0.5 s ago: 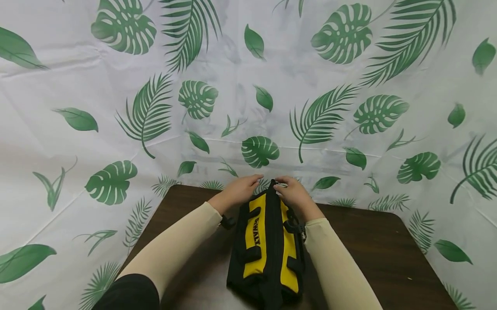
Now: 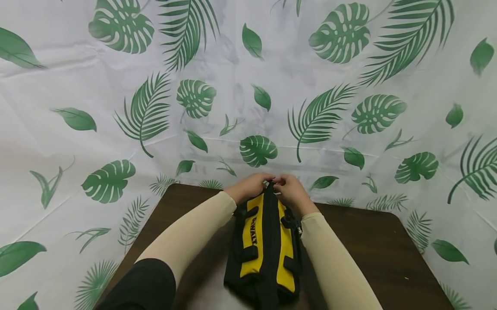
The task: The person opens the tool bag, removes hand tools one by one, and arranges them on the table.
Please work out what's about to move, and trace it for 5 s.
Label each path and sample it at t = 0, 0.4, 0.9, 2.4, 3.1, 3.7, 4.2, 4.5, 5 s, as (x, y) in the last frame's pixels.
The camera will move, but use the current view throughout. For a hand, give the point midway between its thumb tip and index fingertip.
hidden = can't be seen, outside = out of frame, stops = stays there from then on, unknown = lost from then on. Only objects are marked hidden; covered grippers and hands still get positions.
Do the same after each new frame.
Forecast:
left hand: (273, 182) (272, 181) (271, 181) (271, 182) (269, 218) (250, 218) (248, 214) (241, 210) (224, 213)
right hand: (276, 185) (275, 188) (276, 211) (272, 294) (273, 249) (297, 225) (295, 229) (304, 218) (316, 218)

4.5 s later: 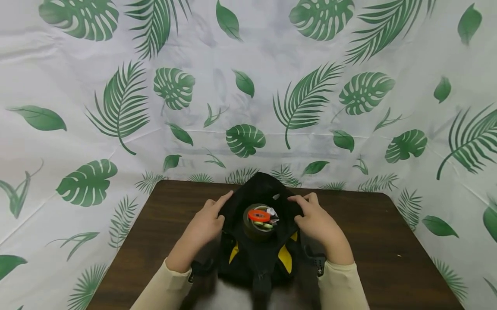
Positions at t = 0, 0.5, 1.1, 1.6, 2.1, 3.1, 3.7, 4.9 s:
orange tape roll: (259, 216) (259, 216) (259, 216) (259, 216) (259, 216) (256, 215) (256, 214) (262, 201)
left hand: (229, 204) (212, 207) (224, 207) (235, 210) (238, 210) stops
right hand: (294, 207) (307, 207) (303, 207) (297, 201) (283, 195) (257, 210) (257, 214) (260, 200)

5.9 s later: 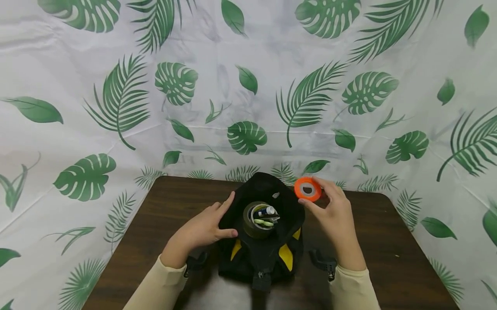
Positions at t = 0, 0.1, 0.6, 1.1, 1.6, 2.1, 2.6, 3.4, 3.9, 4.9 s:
orange tape roll: (308, 189) (312, 188) (328, 194) (328, 206) (326, 210) (324, 206) stops
right hand: (309, 190) (312, 189) (329, 193) (329, 204) (329, 209) (330, 209) (331, 208) (348, 201) (336, 191) (259, 186)

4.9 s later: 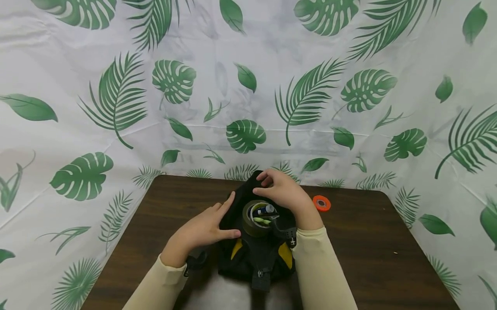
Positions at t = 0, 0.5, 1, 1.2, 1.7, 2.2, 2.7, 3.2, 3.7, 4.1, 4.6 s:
blue and white glue stick: (265, 210) (265, 210) (263, 210) (263, 210) (262, 209) (264, 205) (264, 199) (263, 201) (267, 198) (270, 198) (281, 190)
right hand: (258, 185) (261, 197) (267, 207) (267, 209) (267, 208) (265, 205) (265, 198) (263, 201) (269, 196) (276, 195) (289, 194)

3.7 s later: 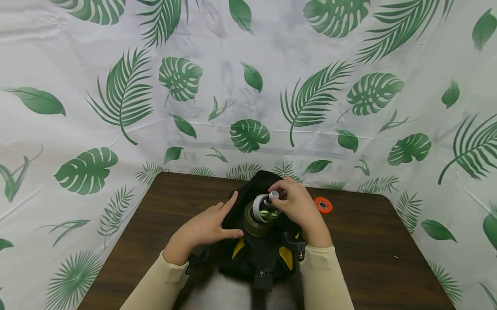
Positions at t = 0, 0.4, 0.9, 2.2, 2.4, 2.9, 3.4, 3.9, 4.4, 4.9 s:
blue and white glue stick: (270, 198) (274, 199) (285, 191) (345, 204) (343, 207) (343, 210) stops
right hand: (272, 196) (279, 195) (293, 194) (349, 207) (347, 209) (347, 215) (344, 214) (344, 214) (350, 210) (356, 208)

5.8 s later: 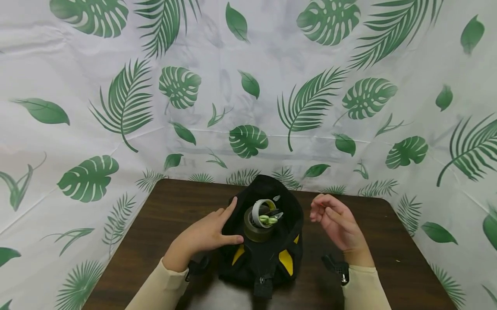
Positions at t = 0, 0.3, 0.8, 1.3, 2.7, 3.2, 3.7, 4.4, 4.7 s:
green-handled scissors: (268, 220) (268, 220) (268, 220) (266, 219) (268, 209) (273, 208) (279, 207) (304, 195) (334, 192)
right hand: (322, 206) (296, 208) (265, 205) (264, 212) (273, 209) (281, 212) (290, 214) (321, 200) (350, 197)

